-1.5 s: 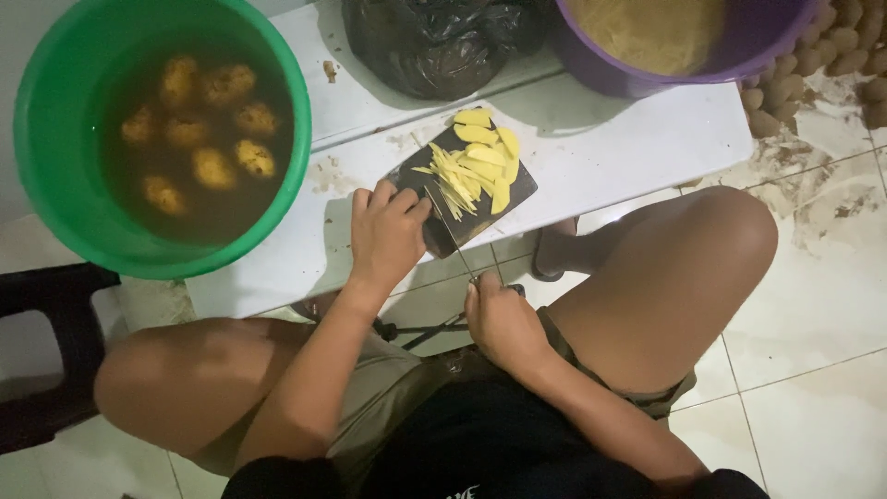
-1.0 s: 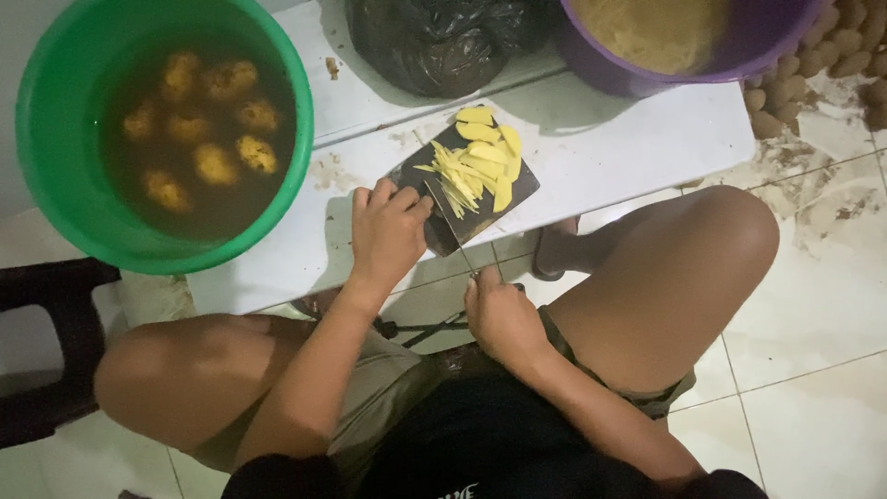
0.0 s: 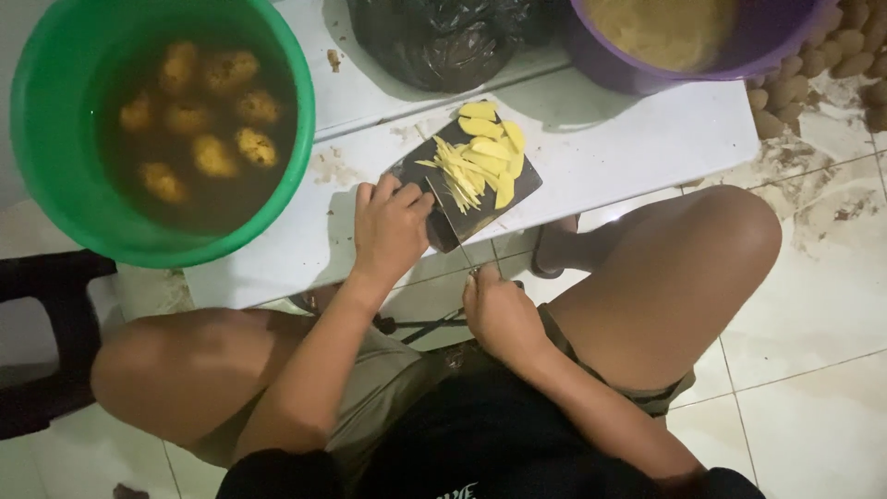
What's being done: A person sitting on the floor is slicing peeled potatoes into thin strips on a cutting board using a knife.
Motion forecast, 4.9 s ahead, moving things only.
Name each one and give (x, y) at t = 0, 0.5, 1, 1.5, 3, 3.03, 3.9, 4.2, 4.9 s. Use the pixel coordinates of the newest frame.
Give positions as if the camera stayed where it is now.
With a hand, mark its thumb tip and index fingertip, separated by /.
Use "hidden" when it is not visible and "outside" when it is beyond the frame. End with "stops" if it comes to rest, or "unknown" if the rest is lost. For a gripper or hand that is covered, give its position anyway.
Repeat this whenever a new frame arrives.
kitchen knife: (460, 244) (473, 244) (463, 245) (460, 248) (461, 245) (461, 247) (484, 242) (486, 240) (534, 214)
left hand: (424, 203)/(433, 199) (430, 201)/(434, 201) (426, 205)/(431, 201) (423, 207)/(431, 202) (423, 204)/(427, 200) (424, 203)/(427, 200) (440, 219)/(437, 201) (456, 227)/(446, 195) (441, 169)/(443, 157)
right hand: (475, 280)/(484, 294) (489, 281)/(498, 299) (480, 287)/(489, 299) (474, 284)/(484, 297) (475, 285)/(487, 297) (476, 286)/(488, 297) (493, 279)/(503, 262) (499, 279)/(507, 255) (532, 262)/(521, 259)

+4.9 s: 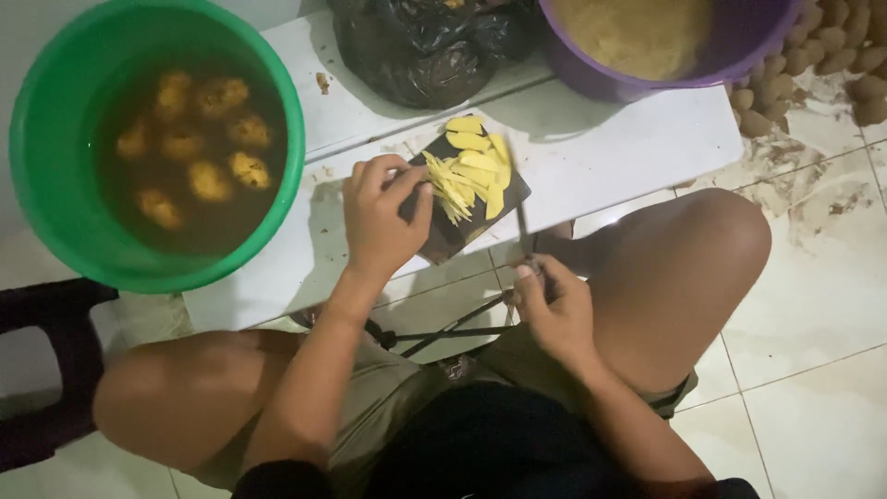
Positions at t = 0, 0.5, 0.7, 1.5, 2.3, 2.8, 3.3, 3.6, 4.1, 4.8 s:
kitchen knife: (523, 226) (538, 220) (532, 220) (474, 247) (472, 254) (470, 252) (459, 253) stops
yellow potato slice: hidden hidden hidden (397, 214) (425, 213) stops
left hand: (430, 186)/(431, 173) (472, 163)/(472, 156) (470, 163)/(472, 159) (396, 234)/(393, 224) (421, 234)/(419, 225) (426, 223)/(426, 217) stops
right hand: (523, 273)/(511, 270) (534, 261)/(520, 261) (531, 262)/(517, 264) (487, 272)/(495, 265) (487, 278)/(491, 272) (483, 286)/(490, 276) (477, 287)/(483, 282) (470, 292)/(482, 282) (472, 292)/(483, 286) (475, 291)/(485, 294)

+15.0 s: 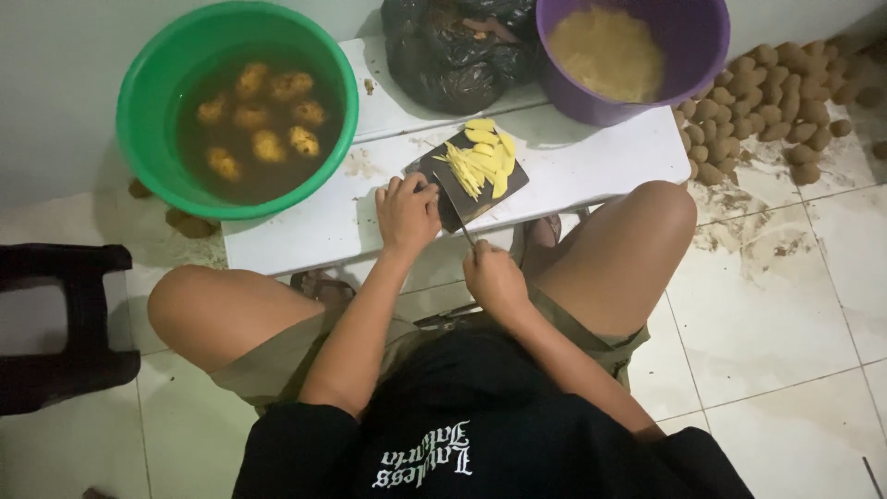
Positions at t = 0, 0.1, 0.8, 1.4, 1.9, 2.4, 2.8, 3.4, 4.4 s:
kitchen knife: (463, 229) (466, 231) (469, 222) (479, 220) (505, 193) (511, 184) (514, 186) (525, 187) (534, 179)
yellow potato slice: hidden hidden hidden hidden hidden hidden hidden (453, 167) (424, 181)
left hand: (432, 197)/(437, 192) (433, 196)/(437, 193) (445, 188)/(440, 178) (473, 190)/(452, 173) (447, 170)/(444, 152) (494, 181)/(498, 179) (492, 185)/(495, 171) (459, 169)/(456, 155) (419, 181)/(416, 175)
right hand: (474, 255)/(480, 257) (476, 258)/(484, 257) (479, 243)/(485, 237) (481, 246)/(492, 229) (504, 219)/(500, 226) (509, 210)/(503, 207) (511, 213)/(508, 208) (525, 207)/(513, 216) (535, 195)/(530, 201)

